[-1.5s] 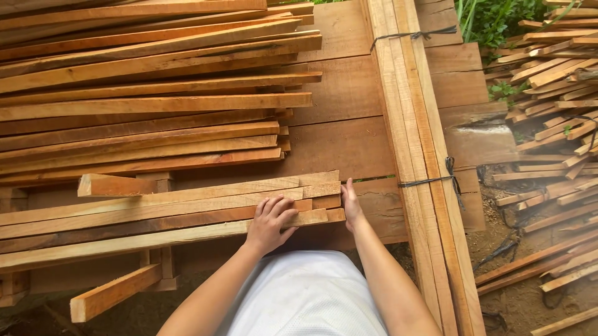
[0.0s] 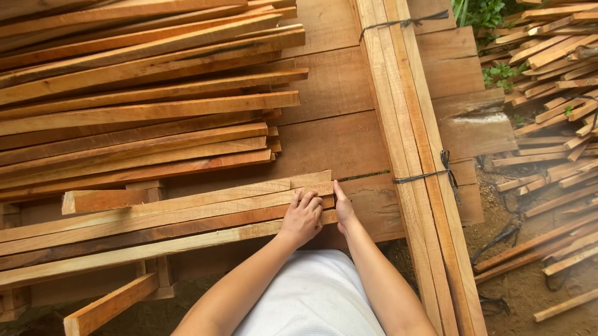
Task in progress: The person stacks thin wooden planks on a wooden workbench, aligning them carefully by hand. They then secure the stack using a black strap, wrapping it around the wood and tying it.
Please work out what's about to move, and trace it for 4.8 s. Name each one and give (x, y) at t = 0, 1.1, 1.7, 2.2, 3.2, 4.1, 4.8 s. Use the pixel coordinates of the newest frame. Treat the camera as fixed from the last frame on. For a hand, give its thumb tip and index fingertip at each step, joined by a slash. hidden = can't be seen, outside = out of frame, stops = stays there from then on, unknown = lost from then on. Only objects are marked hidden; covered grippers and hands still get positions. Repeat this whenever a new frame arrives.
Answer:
stack of thin wooden planks: (173, 226) (170, 229) (159, 224) (162, 221) (171, 226) (167, 224) (165, 224)
left hand: (317, 227)/(318, 210) (280, 232)/(262, 184) (253, 203)/(234, 184) (252, 196)/(240, 183) (285, 186)/(281, 181) (255, 236)/(249, 191) (283, 231)/(279, 192)
right hand: (334, 180)/(330, 183) (324, 183)/(337, 174) (265, 198)/(271, 174) (267, 198)/(271, 180) (328, 162)/(318, 162) (283, 232)/(271, 193) (334, 202)/(357, 184)

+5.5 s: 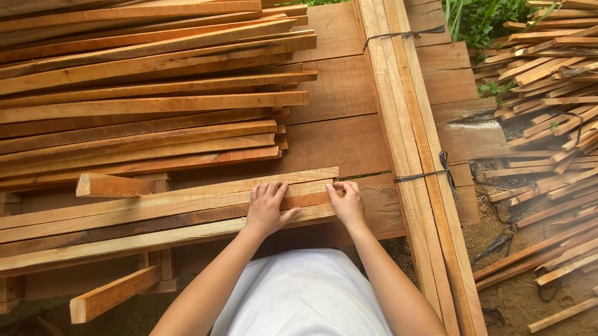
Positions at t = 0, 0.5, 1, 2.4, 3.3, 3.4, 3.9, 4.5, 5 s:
left hand: (298, 211)/(287, 183) (297, 208)/(288, 190) (302, 204)/(295, 191) (306, 199)/(300, 188) (285, 232)/(285, 202) (285, 230)/(283, 201) (301, 230)/(301, 201) (308, 228)/(301, 182) (301, 231)/(299, 190)
right hand: (327, 187)/(333, 187) (320, 195)/(331, 194) (335, 185)/(343, 181) (329, 182)/(336, 185) (304, 228)/(309, 196) (308, 224)/(305, 195) (328, 224)/(324, 195) (315, 162)/(320, 157) (345, 177)/(336, 177)

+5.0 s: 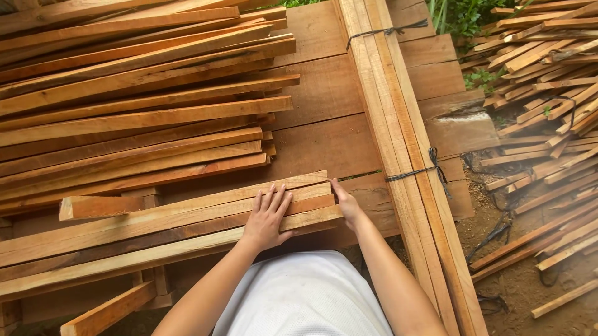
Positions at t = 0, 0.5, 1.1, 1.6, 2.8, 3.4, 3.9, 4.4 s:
stack of thin wooden planks: (172, 232) (169, 227) (163, 229) (167, 230) (105, 233) (85, 235) (70, 238) (47, 235)
left hand: (295, 235)/(290, 194) (285, 237)/(287, 200) (285, 232)/(286, 199) (278, 235)/(276, 198) (175, 230)/(176, 205) (141, 255)/(144, 229) (127, 253)/(124, 226) (69, 270)/(50, 228)
right hand: (336, 179)/(328, 180) (332, 181)/(328, 179) (336, 180)/(328, 179) (323, 176)/(329, 167) (177, 230)/(187, 204) (175, 230)/(189, 204) (119, 234)/(136, 212) (55, 279)/(54, 223)

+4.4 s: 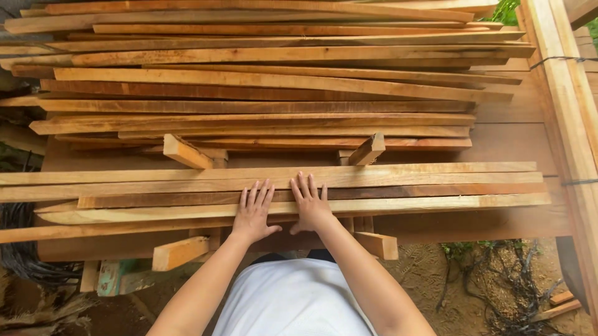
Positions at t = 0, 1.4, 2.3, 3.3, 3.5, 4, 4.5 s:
stack of thin wooden planks: (276, 192) (271, 197) (263, 192) (244, 192) (248, 191) (267, 197) (269, 194)
left hand: (278, 230)/(273, 187) (227, 187)/(241, 205) (216, 189)/(236, 203) (219, 202)/(241, 206) (221, 198)/(252, 204) (269, 225)/(269, 186) (271, 222)/(274, 185)
right hand: (295, 235)/(293, 181) (345, 200)/(332, 201) (260, 175)/(267, 165) (245, 184)/(265, 171) (247, 180)/(265, 159) (302, 227)/(295, 183) (296, 224)/(295, 179)

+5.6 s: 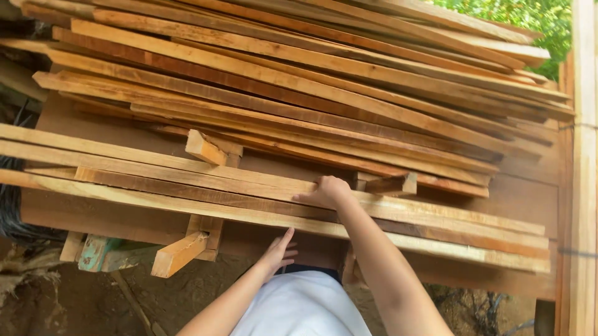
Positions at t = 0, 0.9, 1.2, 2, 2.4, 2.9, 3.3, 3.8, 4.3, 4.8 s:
stack of thin wooden planks: (266, 200) (234, 201) (249, 203) (281, 211) (282, 209) (282, 209) (279, 206) (277, 206) (277, 205) (258, 197)
left hand: (291, 226)/(288, 237) (287, 217)/(289, 215) (284, 217)/(292, 225) (278, 238)/(287, 202) (279, 237)/(290, 201) (278, 236)/(292, 206) (285, 239)/(296, 198) (286, 238)/(295, 198) (287, 237)/(295, 196) (301, 211)/(291, 190)
right hand: (294, 201)/(316, 188) (291, 198)/(301, 188) (287, 201)/(303, 176) (306, 246)/(310, 200) (307, 245)/(308, 202) (314, 245)/(310, 207) (311, 246)/(313, 196) (310, 246)/(310, 196) (312, 242)/(311, 194) (293, 234)/(302, 192)

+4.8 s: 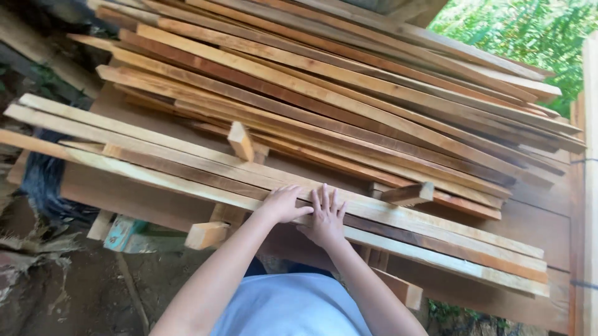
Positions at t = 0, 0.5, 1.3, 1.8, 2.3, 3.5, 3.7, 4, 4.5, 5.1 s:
stack of thin wooden planks: (271, 191) (269, 190) (269, 194) (264, 183) (236, 179) stops
black strap: hidden hidden hidden hidden hidden (65, 199) (65, 178) (66, 181) (120, 105) (148, 76)
left hand: (311, 208)/(303, 188) (211, 193)/(210, 165) (212, 194)/(206, 164) (170, 189)/(164, 163) (90, 183)/(95, 166) (45, 179)/(43, 172) (49, 178)/(47, 172) (54, 179)/(51, 174) (55, 181)/(49, 173) (124, 189)/(128, 189)
right hand: (300, 230)/(314, 191) (221, 195)/(231, 170) (215, 215)/(230, 173) (178, 187)/(191, 162) (77, 174)/(75, 163) (76, 181)/(72, 180) (70, 179)/(66, 185) (53, 177)/(62, 184) (126, 128)/(123, 128) (165, 106)/(162, 90)

